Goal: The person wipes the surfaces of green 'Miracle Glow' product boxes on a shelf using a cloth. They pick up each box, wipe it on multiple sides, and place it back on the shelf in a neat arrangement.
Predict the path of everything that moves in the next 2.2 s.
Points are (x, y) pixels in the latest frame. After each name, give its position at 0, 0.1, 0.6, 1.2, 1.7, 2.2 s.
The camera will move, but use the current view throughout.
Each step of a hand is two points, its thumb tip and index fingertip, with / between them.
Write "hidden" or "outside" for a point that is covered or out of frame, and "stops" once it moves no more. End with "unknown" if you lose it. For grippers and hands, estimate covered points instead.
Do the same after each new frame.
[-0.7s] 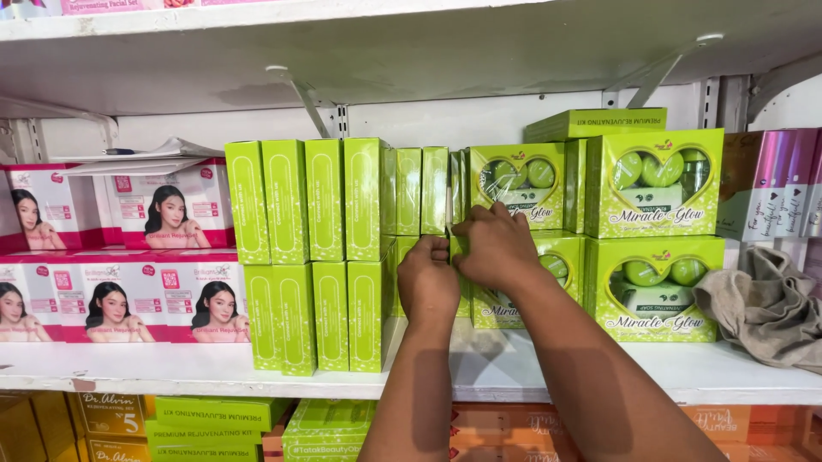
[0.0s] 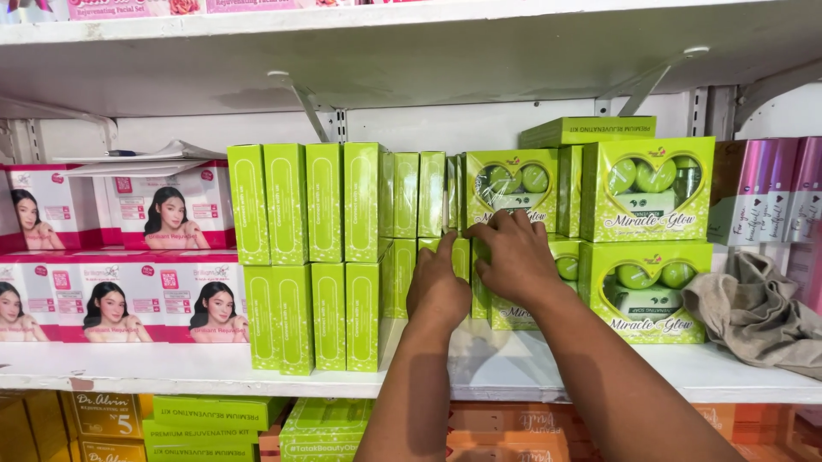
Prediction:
green Miracle Glow box: (460, 272) (459, 272) (454, 276) (455, 280) (463, 283) (462, 289)
left hand: (454, 286)/(451, 232) (454, 284)/(453, 234) (446, 265)/(446, 242) (441, 271)/(452, 219) (452, 267)/(453, 222) (444, 260)/(447, 228)
right hand: (486, 268)/(471, 235) (479, 266)/(477, 235) (457, 278)/(455, 242) (464, 264)/(460, 237) (457, 264)/(464, 242) (449, 260)/(460, 234)

